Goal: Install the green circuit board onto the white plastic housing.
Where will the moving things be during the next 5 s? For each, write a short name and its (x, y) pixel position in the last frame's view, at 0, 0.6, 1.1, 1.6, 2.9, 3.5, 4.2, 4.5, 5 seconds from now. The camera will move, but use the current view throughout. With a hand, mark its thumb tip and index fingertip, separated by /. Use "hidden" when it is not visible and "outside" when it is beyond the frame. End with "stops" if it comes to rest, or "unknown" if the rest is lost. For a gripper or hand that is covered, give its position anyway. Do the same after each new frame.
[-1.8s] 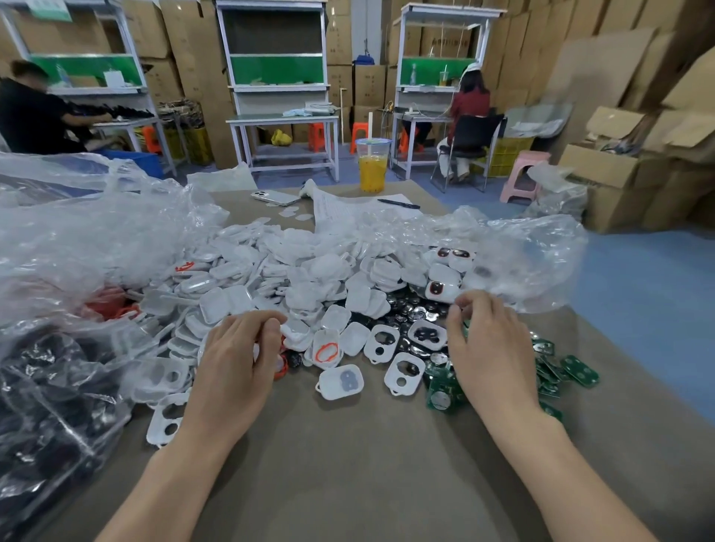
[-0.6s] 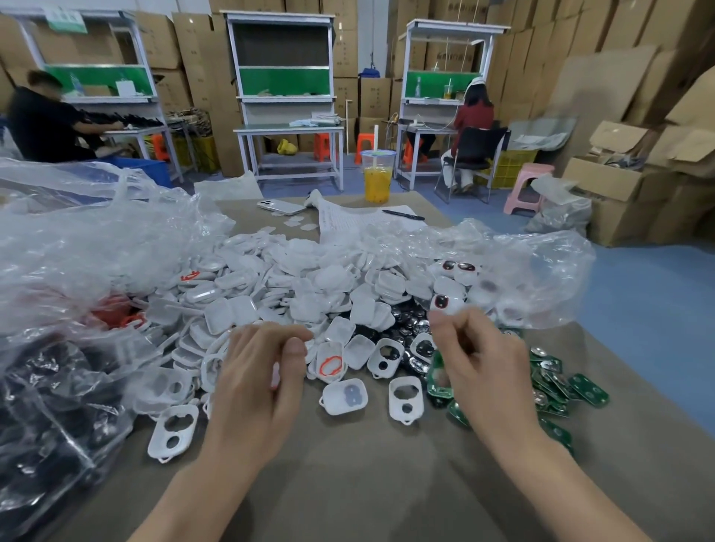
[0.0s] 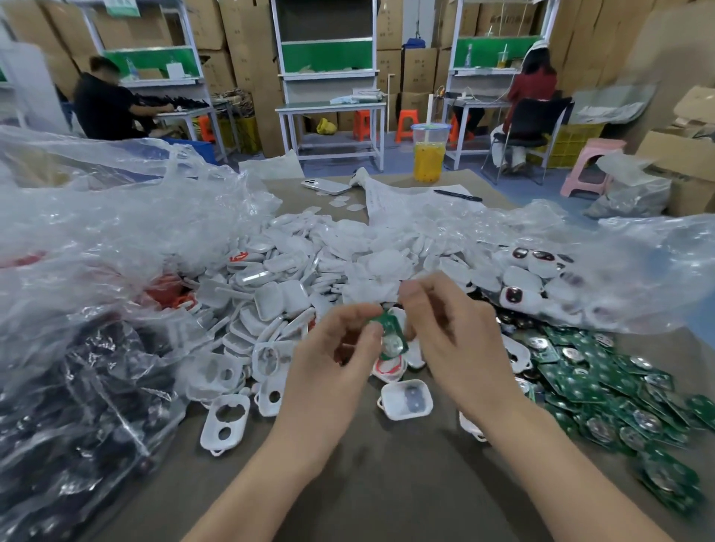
green circuit board: (390, 334) (382, 319) (388, 330) (372, 341) (379, 340) (422, 293) (400, 311) (390, 320) (393, 318)
left hand: (378, 325)/(386, 311) (367, 321)/(363, 330) (367, 318)/(385, 326) (344, 325)/(361, 343) (366, 323)/(380, 339) (369, 287)/(376, 312) (388, 317)/(391, 312) (369, 315)/(371, 320) (373, 318)/(373, 321)
right hand: (404, 284)/(403, 306) (401, 316)/(379, 310) (402, 312)/(378, 313) (386, 326)/(366, 323) (384, 331)/(370, 330) (436, 286)/(419, 280) (414, 311)/(400, 306) (398, 338)/(416, 339) (392, 326)/(394, 307)

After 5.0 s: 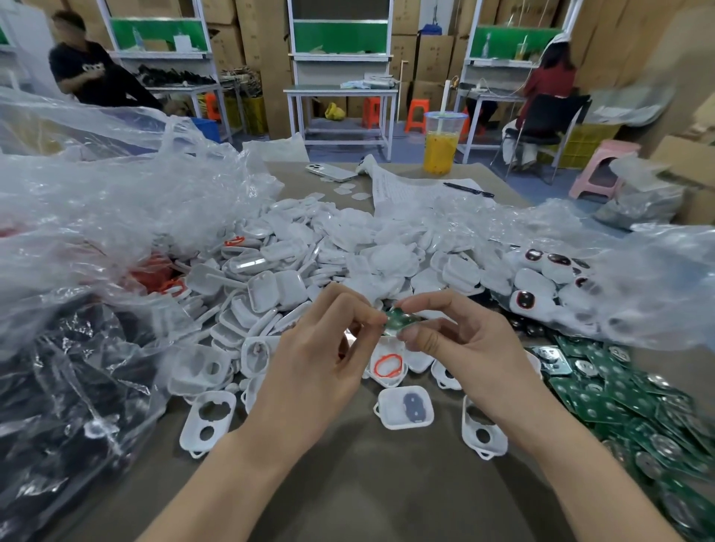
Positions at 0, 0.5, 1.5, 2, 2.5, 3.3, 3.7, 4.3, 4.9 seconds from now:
green circuit board: (399, 320) (394, 326) (417, 319) (403, 387) (413, 402) (419, 401) (419, 402) (407, 405) (409, 406)
left hand: (376, 319)/(376, 322) (382, 324)/(414, 314) (404, 340)/(406, 324) (400, 409)/(406, 403) (407, 419)/(413, 417) (416, 417)/(422, 413) (418, 417)/(424, 412) (380, 374)/(389, 372) (378, 405)/(404, 413)
right hand: (397, 328)/(401, 308) (393, 326)/(386, 325) (426, 293)/(398, 323) (437, 389)/(428, 345) (420, 430)/(398, 367) (419, 428)/(400, 375) (419, 430)/(417, 401) (421, 430)/(419, 412) (422, 431)/(408, 415)

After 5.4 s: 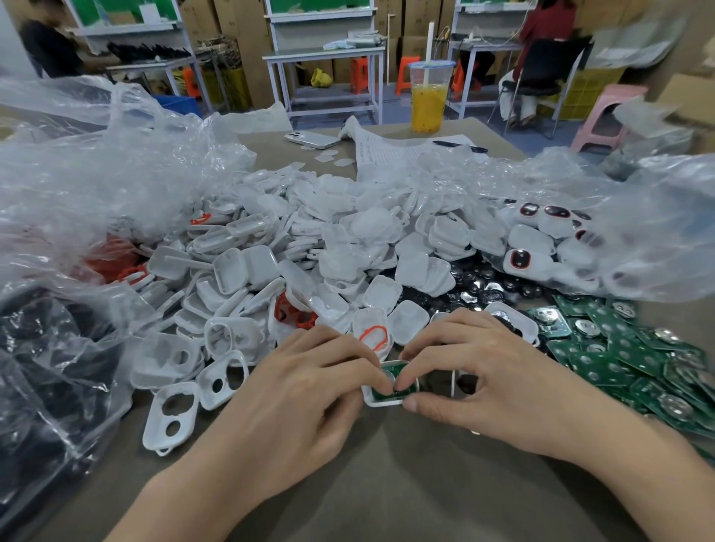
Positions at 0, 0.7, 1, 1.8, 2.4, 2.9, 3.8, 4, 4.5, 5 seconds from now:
left hand: (356, 385)/(386, 397) (391, 393)/(389, 374) (390, 391)/(388, 377) (337, 321)/(344, 341) (371, 358)/(383, 356) (363, 373)/(388, 382) (333, 349)/(365, 346) (333, 346)/(362, 344) stops
right hand: (405, 410)/(390, 391) (407, 408)/(395, 390) (407, 412)/(395, 395) (405, 409)/(398, 395) (406, 405)/(399, 390) (407, 407)/(403, 385) (486, 297)/(466, 281) (483, 306)/(472, 300) (493, 301)/(489, 302) (482, 303)/(471, 295)

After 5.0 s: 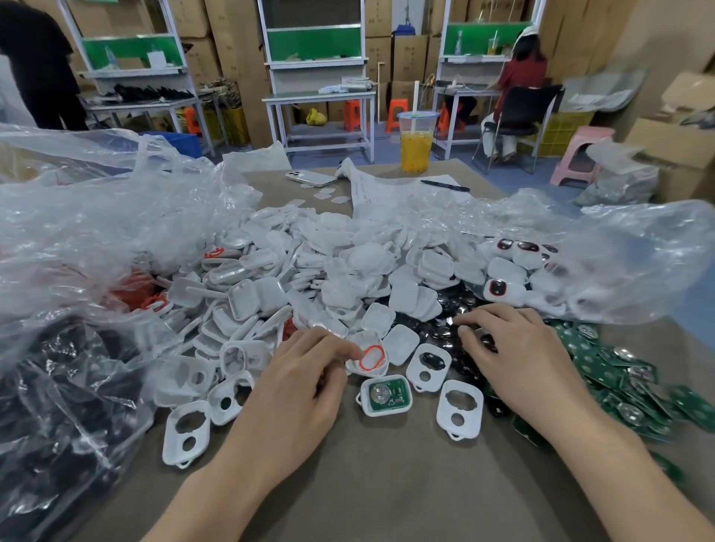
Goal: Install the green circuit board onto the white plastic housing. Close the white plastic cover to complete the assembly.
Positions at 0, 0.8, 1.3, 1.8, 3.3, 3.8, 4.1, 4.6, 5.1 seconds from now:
white plastic cover: (399, 344) (399, 344) (415, 329) (385, 294) (377, 307) (376, 310) (380, 306) (367, 316) (348, 351)
left hand: (336, 363)/(361, 361) (334, 359)/(357, 358) (334, 355)/(355, 349) (376, 301)/(384, 318) (352, 307)/(370, 288) (348, 309)/(370, 294) (368, 319)/(374, 291) (370, 331)/(363, 286) (363, 373)/(358, 347)
right hand: (464, 327)/(455, 319) (400, 309)/(406, 311) (415, 307)/(412, 308) (404, 280)/(402, 275) (392, 306)/(390, 295) (395, 313)/(390, 291) (395, 307)/(387, 289) (386, 335)/(374, 306) (403, 406)/(393, 375)

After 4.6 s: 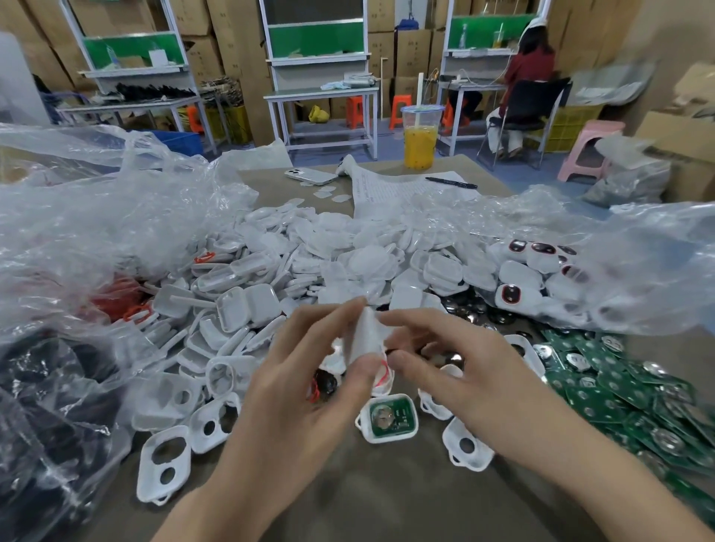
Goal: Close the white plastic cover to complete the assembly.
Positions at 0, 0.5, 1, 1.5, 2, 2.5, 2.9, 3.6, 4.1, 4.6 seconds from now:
white plastic housing with loop: (389, 418) (389, 418) (389, 418) (389, 418) (391, 431) (392, 434) (393, 435) (393, 434) (391, 434) (384, 443)
white plastic cover: (368, 334) (348, 369) (345, 369) (379, 410) (389, 426) (390, 426) (392, 428) (391, 426) (389, 425) (382, 433)
left hand: (371, 351)/(364, 298) (363, 394)/(359, 363) (358, 391)/(354, 366) (385, 434)/(391, 409) (398, 451)/(397, 424) (399, 446)/(399, 440) (398, 444)/(396, 440) (408, 448)/(406, 443) (410, 437)/(424, 431) (407, 438)/(426, 427)
right hand: (389, 355)/(376, 321) (409, 433)/(397, 394) (409, 448)/(397, 406) (407, 455)/(396, 407) (405, 457)/(392, 410) (405, 453)/(392, 415) (407, 453)/(395, 420) (408, 454)/(394, 426) (402, 462)/(408, 438) (404, 469)/(403, 437)

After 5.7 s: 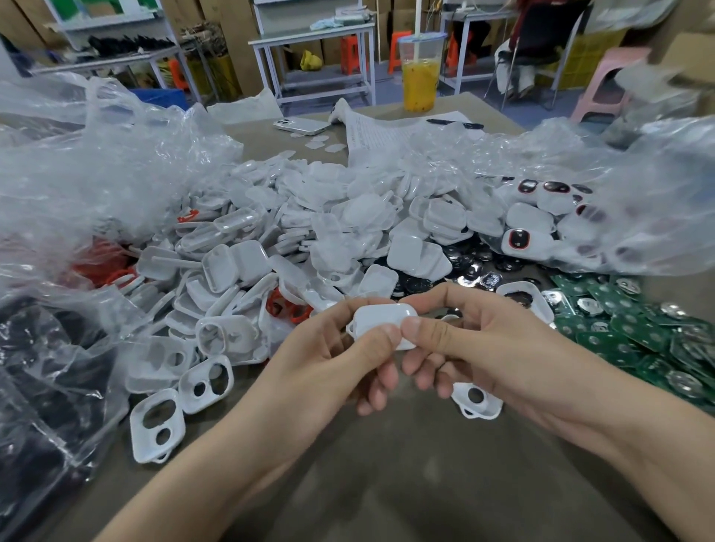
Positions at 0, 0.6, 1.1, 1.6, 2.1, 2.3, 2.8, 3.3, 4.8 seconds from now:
white plastic housing with loop: (382, 330) (384, 333) (387, 316) (390, 314) (400, 317) (384, 314) (393, 318) (399, 299) (395, 307)
white plastic cover: (383, 324) (385, 328) (388, 313) (391, 310) (400, 311) (384, 306) hidden hidden hidden
left hand: (392, 327)/(411, 314) (397, 336)/(409, 319) (386, 315)/(402, 306) (371, 308)/(408, 301) (389, 328)/(396, 298) (382, 309)/(381, 301) (378, 306)/(388, 318) (374, 287)/(399, 307) (398, 313)/(410, 307)
right hand: (406, 326)/(394, 321) (406, 331)/(394, 324) (410, 305)/(410, 304) (415, 303)/(421, 309) (417, 298)/(411, 315) (418, 291)/(397, 286) (424, 302)/(400, 303) (435, 257)/(396, 257) (404, 292)/(391, 283)

